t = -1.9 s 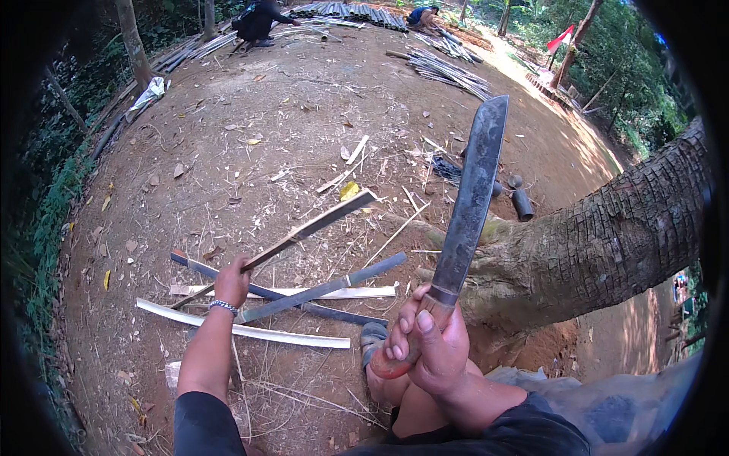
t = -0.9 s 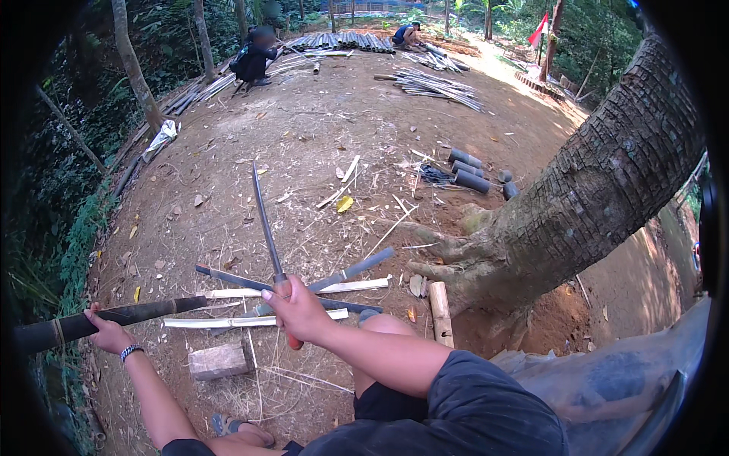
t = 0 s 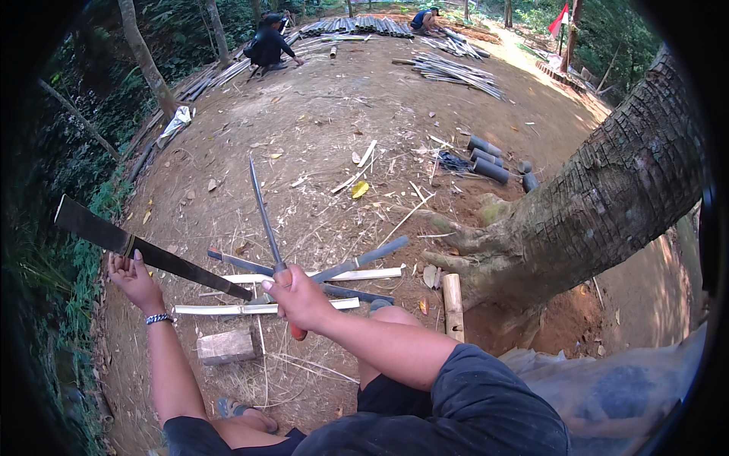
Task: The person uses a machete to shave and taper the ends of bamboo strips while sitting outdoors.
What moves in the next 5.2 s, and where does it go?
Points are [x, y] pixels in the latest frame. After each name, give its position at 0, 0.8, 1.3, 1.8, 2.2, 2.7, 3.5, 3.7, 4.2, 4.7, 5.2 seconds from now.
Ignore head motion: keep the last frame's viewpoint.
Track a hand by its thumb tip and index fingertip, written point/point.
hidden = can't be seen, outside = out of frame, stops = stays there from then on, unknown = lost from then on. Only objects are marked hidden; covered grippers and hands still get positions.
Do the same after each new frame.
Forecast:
machete with reddish wooden handle: [273, 245] [275, 245] [273, 253] [240, 252] [138, 266] [112, 288] [112, 304] [113, 301] [122, 282] [129, 227] [125, 232]
dark bamboo strip: [154, 256] [139, 284] [131, 309] [139, 295] [153, 305] [148, 327] [146, 336] [145, 336] [154, 326] [154, 282] [136, 291]
left hand: [139, 251]/[120, 248] [75, 260]/[78, 245] [72, 286]/[60, 272] [82, 243]/[81, 233] [99, 252]/[103, 243] [96, 284]/[100, 274] [84, 298]/[97, 287] [81, 296]/[96, 285] [81, 274]/[101, 265] [83, 207]/[105, 203] unknown
right hand: [266, 284]/[280, 281] [275, 280]/[288, 284] [279, 288]/[290, 290] [259, 314]/[269, 305] [179, 353]/[192, 323] [164, 367]/[179, 341] [164, 378]/[177, 350] [165, 376]/[179, 350] [169, 361]/[187, 338] [148, 292]/[175, 280] [155, 308]/[179, 288]

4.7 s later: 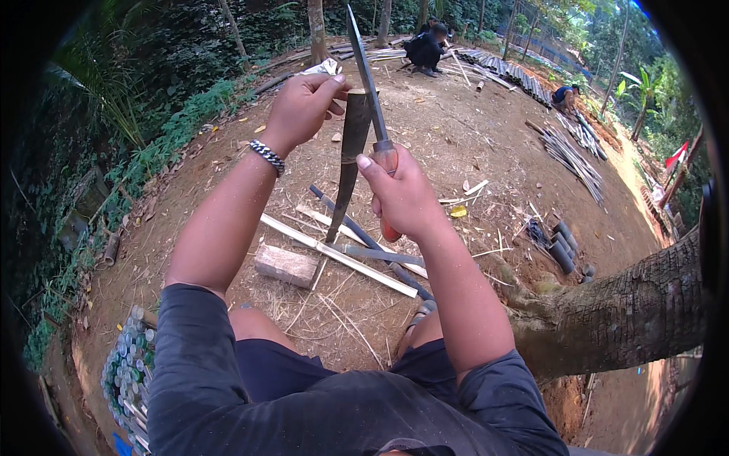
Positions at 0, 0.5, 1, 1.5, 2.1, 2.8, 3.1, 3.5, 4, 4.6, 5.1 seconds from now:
machete with reddish wooden handle: [377, 117] [368, 118] [386, 146] [388, 159] [363, 129] [351, 98] [353, 88] [318, 112] [328, 128] [342, 195] [354, 186]
dark bamboo strip: [350, 163] [341, 157] [357, 169] [361, 172] [336, 161] [326, 141] [320, 136] [304, 138] [312, 148] [337, 144] [340, 153]
left hand: [339, 77]/[346, 89] [460, 2]/outside [478, 74]/[474, 18] [399, 47]/[404, 27] [309, 93]/[303, 75] [299, 72]/[289, 61] [301, 66]/[297, 55] [308, 74]/[294, 63] [300, 86]/[295, 74] [352, 92]/[350, 84] [375, 58]/[363, 67]
right hand: [362, 163]/[376, 172] [360, 176]/[375, 179] [373, 204]/[388, 201] [391, 223]/[401, 219] [390, 168]/[393, 172] [384, 128]/[388, 125] [386, 124]/[391, 117] [329, 149]/[341, 141] [330, 173]/[345, 167] [354, 220]/[357, 220] [363, 197]/[367, 197]

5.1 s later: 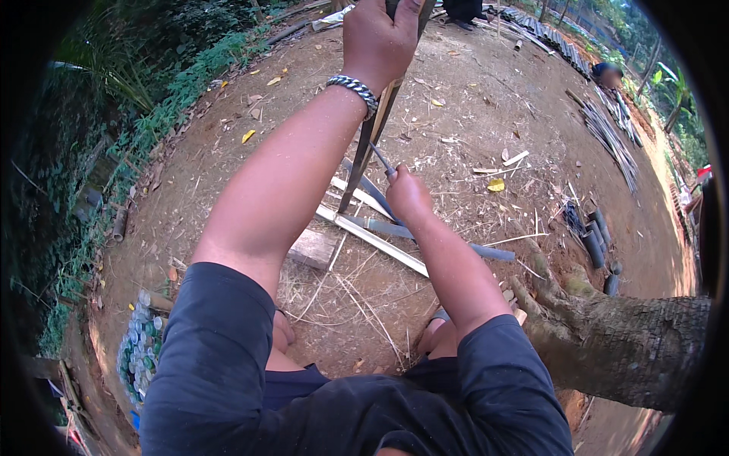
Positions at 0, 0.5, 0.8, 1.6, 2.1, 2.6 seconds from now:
machete with reddish wooden handle: [383, 161] [368, 158] [363, 112] [387, 201] [386, 239] [371, 249]
dark bamboo strip: [367, 135] [356, 122] [344, 124] [351, 109] [263, 124] [168, 236]
narrow split bamboo strip: hidden hidden hidden [440, 113] [456, 186] [456, 186]
left hand: outside/[405, 2] outside outside outside [203, 14]/[206, 20] unknown
right hand: [394, 177]/[399, 175] [371, 181]/[378, 175] [354, 151]/[367, 142] [401, 208]/[405, 209] [383, 261]/[391, 267] [364, 274]/[371, 277]

